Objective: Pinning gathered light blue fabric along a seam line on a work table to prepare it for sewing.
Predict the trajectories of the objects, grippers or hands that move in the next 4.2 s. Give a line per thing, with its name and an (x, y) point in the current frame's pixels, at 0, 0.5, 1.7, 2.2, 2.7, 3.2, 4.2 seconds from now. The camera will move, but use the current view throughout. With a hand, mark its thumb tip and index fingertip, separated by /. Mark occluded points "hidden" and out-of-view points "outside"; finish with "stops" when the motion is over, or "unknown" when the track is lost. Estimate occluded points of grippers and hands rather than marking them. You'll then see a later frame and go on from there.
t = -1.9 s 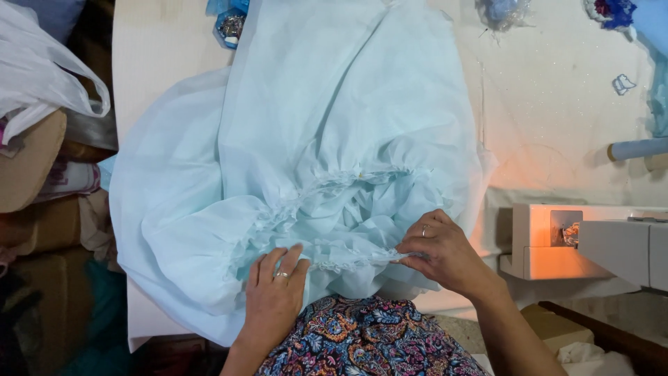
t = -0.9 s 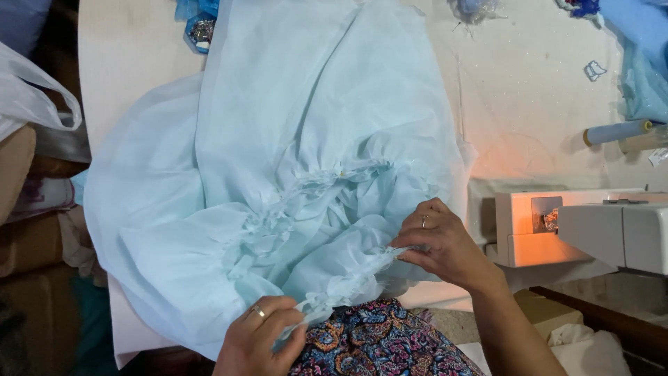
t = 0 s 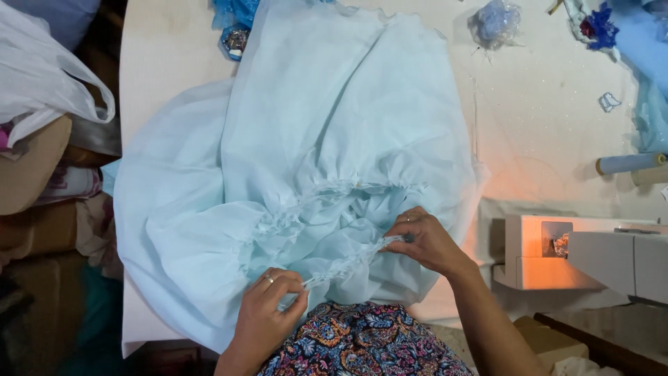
light blue gathered fabric skirt: (305, 175) (288, 185) (287, 189) (288, 187) (286, 188) (286, 188) (295, 184)
left hand: (304, 291)/(301, 291) (294, 281)/(288, 277) (292, 284)/(274, 269) (289, 285)/(273, 277) (294, 284)/(277, 283) (293, 288)/(278, 280) (290, 311)/(297, 290)
right hand: (385, 249)/(383, 243) (387, 225)/(372, 218) (296, 281)/(287, 277) (296, 285)/(287, 281) (294, 290)/(285, 268) (296, 285)/(287, 271) (314, 325)/(308, 313)

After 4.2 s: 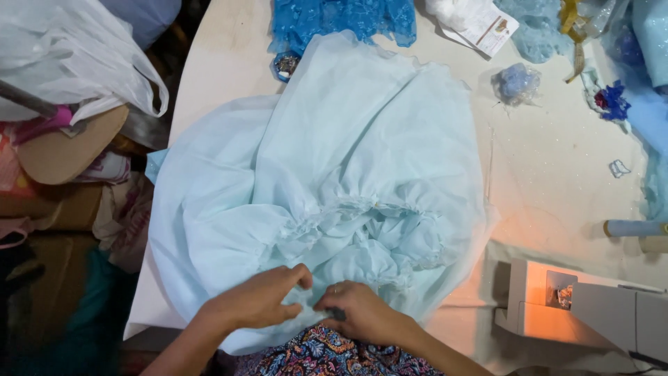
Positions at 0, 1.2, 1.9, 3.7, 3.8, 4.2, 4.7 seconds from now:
light blue gathered fabric skirt: (322, 193) (386, 201) (328, 197) (333, 187) stops
left hand: (299, 309)/(307, 291) (105, 277)/(120, 266) (333, 254)/(331, 220) (341, 254)/(338, 254) (341, 256)/(337, 259) (344, 259)/(341, 258) (346, 256)/(343, 254)
right hand: (319, 327)/(315, 315) outside/(623, 360) (375, 250)/(377, 235) unknown

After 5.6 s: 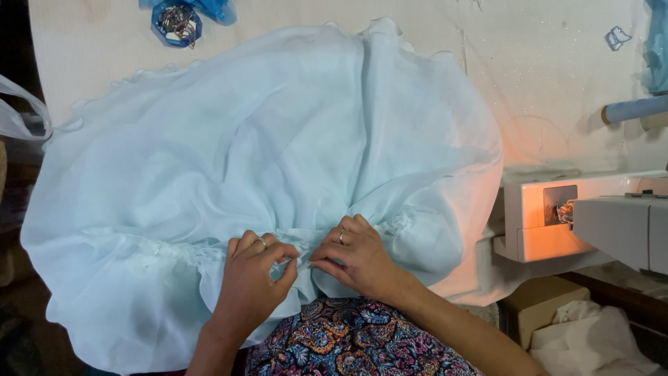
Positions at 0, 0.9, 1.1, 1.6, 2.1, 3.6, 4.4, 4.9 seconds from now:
left hand: (293, 260)/(296, 260) (292, 263)/(290, 268) (295, 275)/(294, 278) (300, 258)/(297, 259) (295, 274)/(297, 276) (297, 288)/(299, 288) (307, 306)/(309, 300) (313, 304)/(313, 302)
right hand: (308, 262)/(315, 257) (308, 273)/(311, 267) (306, 276)/(307, 269) (307, 273)/(310, 269) (308, 270)/(306, 256) (333, 246)/(321, 240) (399, 263)/(389, 251) (407, 263)/(399, 252)

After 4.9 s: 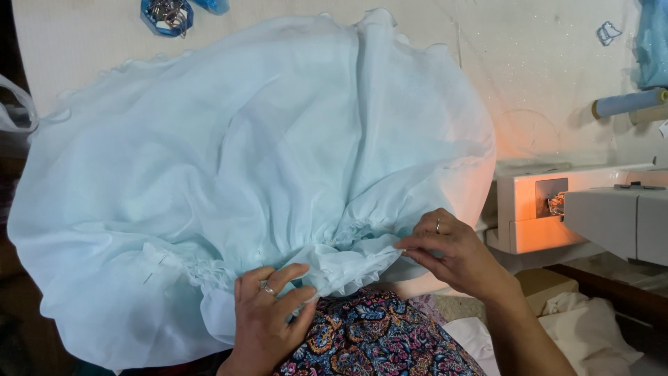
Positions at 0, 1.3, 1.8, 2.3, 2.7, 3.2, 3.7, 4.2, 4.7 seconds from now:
light blue gathered fabric skirt: (254, 186) (251, 189) (240, 198) (237, 194) (238, 208) stops
left hand: (311, 295)/(311, 294) (311, 275)/(310, 266) (302, 256)/(301, 250) (300, 257)/(299, 250) (303, 254)/(305, 251) (304, 257)/(306, 251) (299, 260)/(298, 251) (298, 261)/(298, 261) (296, 264)/(295, 265)
right hand: (405, 254)/(396, 243) (396, 229)/(390, 216) (423, 316)/(445, 289) unknown

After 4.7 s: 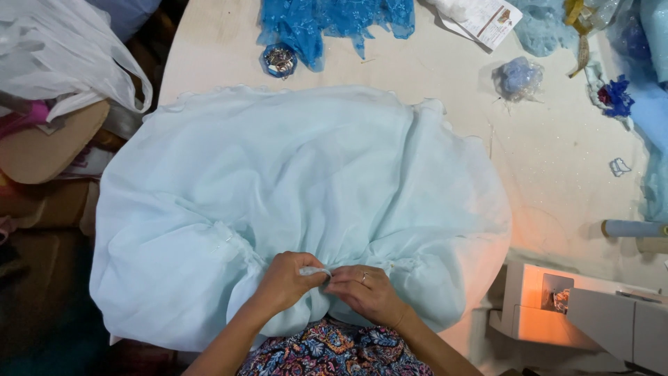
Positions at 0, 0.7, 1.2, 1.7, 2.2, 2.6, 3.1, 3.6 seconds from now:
left hand: (327, 274)/(324, 277) (324, 276)/(324, 274) (327, 274)/(322, 275) (335, 274)/(335, 278) (330, 293)/(323, 290) (331, 295)/(318, 294) (331, 297)/(330, 296) (332, 295)/(333, 292)
right hand: (330, 291)/(329, 286) (338, 292)/(334, 292) (338, 288)/(330, 285) (334, 267)/(332, 261) (330, 270)/(330, 268) (330, 273)/(335, 273) (332, 272)/(330, 275) (333, 270)/(339, 274)

